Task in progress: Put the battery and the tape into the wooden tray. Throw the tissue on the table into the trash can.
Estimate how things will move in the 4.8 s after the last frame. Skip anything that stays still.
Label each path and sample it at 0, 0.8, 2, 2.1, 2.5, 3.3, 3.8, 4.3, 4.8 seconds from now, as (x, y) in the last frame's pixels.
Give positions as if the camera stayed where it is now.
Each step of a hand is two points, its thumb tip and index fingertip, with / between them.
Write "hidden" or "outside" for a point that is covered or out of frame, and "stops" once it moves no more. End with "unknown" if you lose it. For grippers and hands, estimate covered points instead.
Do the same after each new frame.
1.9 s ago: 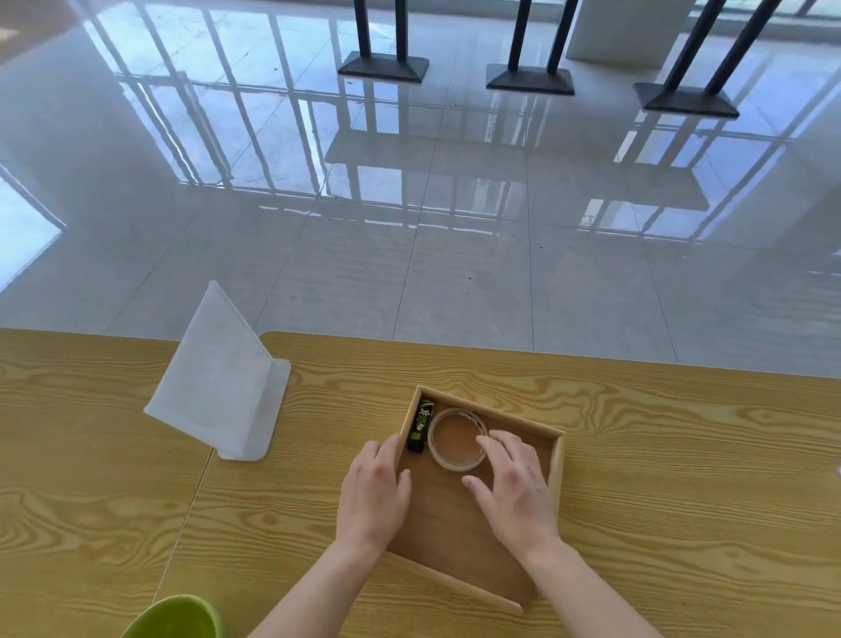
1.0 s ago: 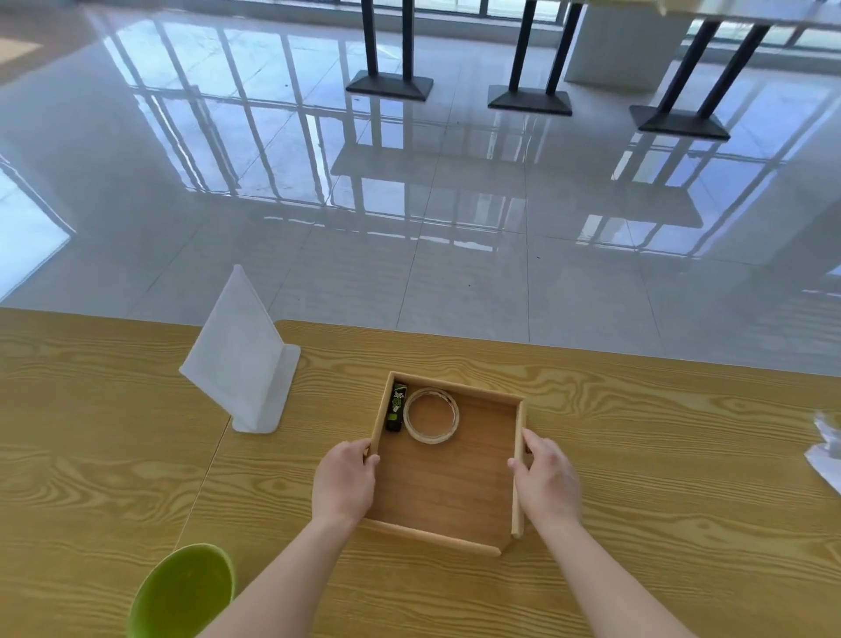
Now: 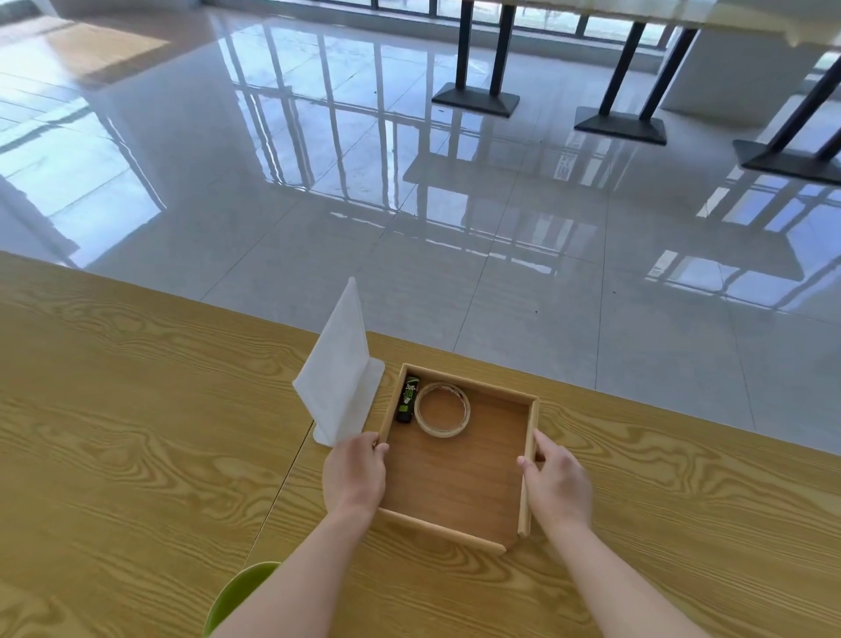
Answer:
square wooden tray: (456, 458) (441, 449) (442, 445) (440, 439) (440, 439) (440, 439) (440, 439) (440, 439) hidden
left hand: (380, 439)/(379, 441) (361, 433)/(363, 450) (383, 454)/(377, 416) (392, 453)/(387, 410) (433, 453)/(434, 398) (628, 588)/(635, 486) outside outside outside
right hand: (525, 457)/(537, 425) (504, 448)/(519, 418) (501, 446)/(521, 420) (505, 447)/(524, 426) (527, 457)/(547, 426) outside/(769, 574) outside outside outside

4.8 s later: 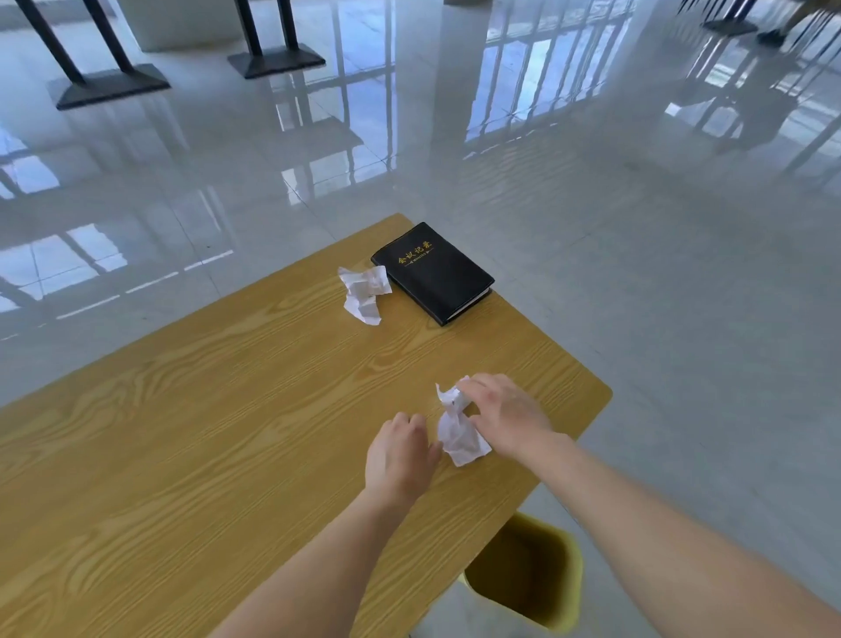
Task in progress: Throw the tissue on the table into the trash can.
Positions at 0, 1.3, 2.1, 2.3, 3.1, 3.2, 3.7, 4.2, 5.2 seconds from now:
white tissue piece: (461, 438) (558, 469) (527, 566) (507, 569) (494, 559) (494, 559) (494, 559) (494, 559) hidden
white tissue piece: (455, 395) (585, 437) (574, 555) (552, 571) (513, 559) (513, 559) (513, 559) (513, 559) hidden
left hand: (438, 437)/(421, 440) (552, 462)/(562, 477) (542, 546)/(545, 556) (519, 549)/(524, 560) (513, 550)/(510, 533) (516, 549)/(513, 532) (572, 548)/(565, 531) (623, 518)/(615, 490) (372, 348)/(362, 342)
right hand: (479, 411)/(460, 384) (624, 452)/(631, 462) (605, 558)/(612, 573) (581, 574)/(590, 585) (559, 569)/(560, 566) (558, 565)/(560, 561) (605, 565)/(603, 548) (664, 522)/(666, 513) (428, 326)/(425, 311)

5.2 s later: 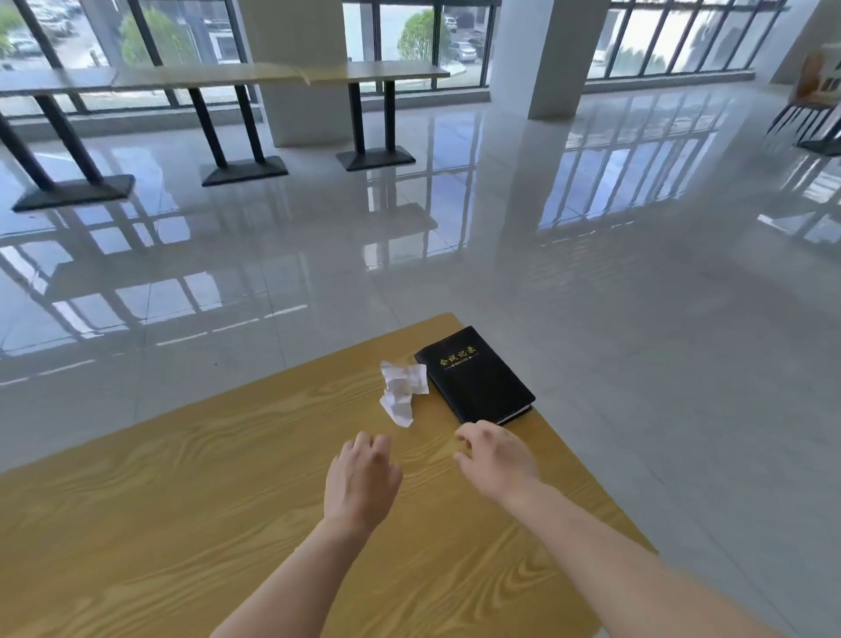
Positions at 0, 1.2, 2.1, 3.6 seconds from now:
white tissue piece: (397, 406) (381, 411) (482, 471) outside
white tissue piece: (405, 378) (395, 386) (528, 470) outside
left hand: (396, 459)/(388, 448) (356, 442)/(362, 437) (477, 479)/(471, 499) outside
right hand: (456, 445)/(456, 427) (402, 385)/(407, 386) (546, 480)/(544, 477) outside

